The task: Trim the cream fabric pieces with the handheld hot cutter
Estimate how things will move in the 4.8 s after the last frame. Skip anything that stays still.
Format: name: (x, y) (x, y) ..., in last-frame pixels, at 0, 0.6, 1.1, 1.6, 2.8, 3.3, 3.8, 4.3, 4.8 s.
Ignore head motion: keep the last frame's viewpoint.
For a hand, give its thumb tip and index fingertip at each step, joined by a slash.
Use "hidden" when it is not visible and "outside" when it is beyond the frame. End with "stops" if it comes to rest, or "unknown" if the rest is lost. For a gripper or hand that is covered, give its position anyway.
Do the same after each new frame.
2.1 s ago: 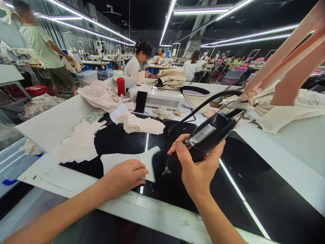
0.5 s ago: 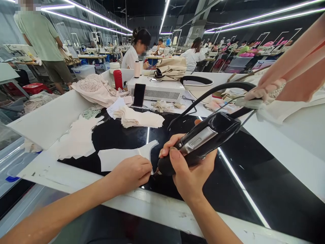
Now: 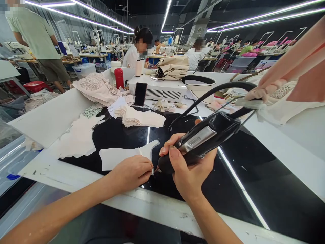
black handheld hot cutter: (200, 142) (199, 142) (199, 142) (198, 141) (196, 139) (195, 139) (195, 140) (198, 149) (219, 128)
cream fabric piece: (127, 157) (128, 156) (128, 156) (127, 156) (126, 156) (126, 156) (126, 156) (129, 160) (127, 170)
left hand: (149, 171)/(151, 176) (150, 167)/(152, 169) (144, 168)/(153, 173) (142, 172)/(151, 171) (142, 172)/(150, 171) (143, 171)/(150, 171) (142, 172)/(150, 171) (134, 174)/(148, 178) (150, 168)/(160, 169)
right hand: (166, 145)/(189, 137) (166, 145)/(191, 135) (165, 145)/(189, 135) (165, 145)/(189, 135) (165, 141)/(188, 135) (164, 142)/(187, 134) (164, 142)/(186, 136) (166, 149)/(189, 140) (189, 127)/(211, 124)

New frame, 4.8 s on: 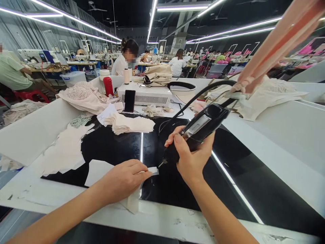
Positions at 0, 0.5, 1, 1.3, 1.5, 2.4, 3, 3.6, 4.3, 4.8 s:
black handheld hot cutter: (197, 131) (190, 133) (189, 133) (189, 132) (188, 131) (193, 137) (191, 137) (193, 135) (181, 135) (186, 134)
left hand: (141, 175)/(151, 175) (150, 172)/(156, 171) (146, 171)/(153, 170) (147, 170)/(154, 171) (147, 170)/(155, 170) (147, 172)/(154, 170) (140, 172)/(145, 173) stops
right hand: (172, 132)/(190, 128) (166, 136)/(184, 127) (166, 136)/(184, 127) (166, 136)/(183, 129) (166, 135)/(183, 129) (169, 139)/(185, 129) (167, 141)/(184, 130) (167, 138)/(185, 134) (160, 137)/(175, 129) (164, 137)/(179, 131)

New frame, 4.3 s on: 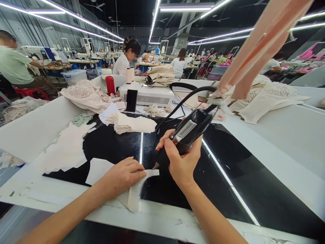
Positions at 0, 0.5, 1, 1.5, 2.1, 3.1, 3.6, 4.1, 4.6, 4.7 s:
black handheld hot cutter: (185, 136) (191, 135) (190, 141) (196, 142) (198, 145) (209, 160) (210, 161) (189, 145) (179, 140) (177, 140)
left hand: (141, 174)/(146, 175) (140, 174)/(146, 175) (142, 174)/(146, 175) (140, 173)/(146, 175) (134, 174)/(141, 167) (135, 181)/(139, 183) (152, 212)/(150, 182) (153, 214)/(150, 182) stops
right hand: (164, 137)/(179, 130) (168, 137)/(183, 132) (164, 144)/(181, 138) (170, 144)/(189, 138) (169, 147)/(188, 142) (171, 160)/(196, 154) (171, 160)/(200, 151) (160, 147)/(180, 142) (155, 144)/(172, 139) (153, 144)/(170, 140)

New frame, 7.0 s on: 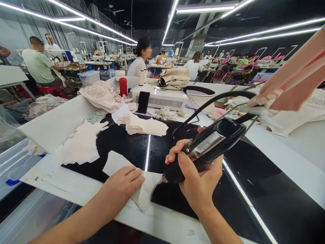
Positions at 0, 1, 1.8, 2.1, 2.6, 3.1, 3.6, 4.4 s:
black handheld hot cutter: (205, 148) (219, 156) (217, 159) (218, 160) (218, 160) (206, 149) (200, 147) (198, 148)
cream fabric piece: (129, 175) (139, 181) (138, 176) (137, 176) (138, 176) (137, 177) (138, 177) (137, 180)
left hand: (131, 179)/(143, 179) (137, 174)/(138, 181) (154, 189)/(159, 187) (152, 188)/(157, 186) (150, 188)/(158, 186) (149, 188)/(158, 186) (148, 189)/(159, 185) (150, 200)/(157, 187)
right hand: (176, 148)/(193, 139) (187, 154)/(205, 147) (182, 156)/(204, 150) (182, 158)/(208, 149) (182, 158)/(207, 151) (176, 148)/(195, 145) (174, 148)/(191, 145) (169, 149)/(188, 144)

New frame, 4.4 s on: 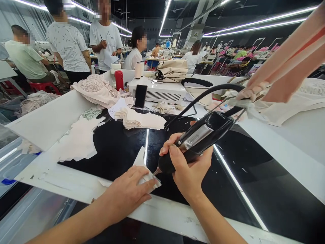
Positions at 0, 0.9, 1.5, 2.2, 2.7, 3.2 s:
black handheld hot cutter: (197, 140) (191, 135) (187, 133) (188, 135) (189, 133) (185, 130)
left hand: (149, 193)/(156, 180) (146, 188)/(152, 178) (147, 187)/(151, 175) (132, 163)/(144, 165) (129, 165)/(145, 169) (129, 166)/(146, 168)
right hand: (167, 142)/(186, 136) (163, 137)/(180, 133) (160, 135)/(177, 131) (161, 138)/(179, 133) (161, 135)/(180, 131) (158, 131)/(175, 126)

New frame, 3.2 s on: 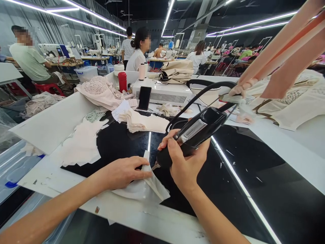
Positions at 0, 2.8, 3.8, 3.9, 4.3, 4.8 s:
black handheld hot cutter: (193, 134) hidden (229, 123) stops
cream fabric piece: (141, 187) (147, 166) (152, 119) (152, 120) stops
left hand: (133, 171)/(151, 175) (132, 135)/(132, 136) (138, 107)/(135, 108) (137, 109)/(134, 109) (132, 109)/(128, 109) (144, 119)/(144, 119)
right hand: (166, 137)/(186, 132) (144, 149)/(144, 156) (157, 112)/(159, 115) (158, 113)/(159, 114) (157, 114)/(158, 113) (153, 123)/(150, 123)

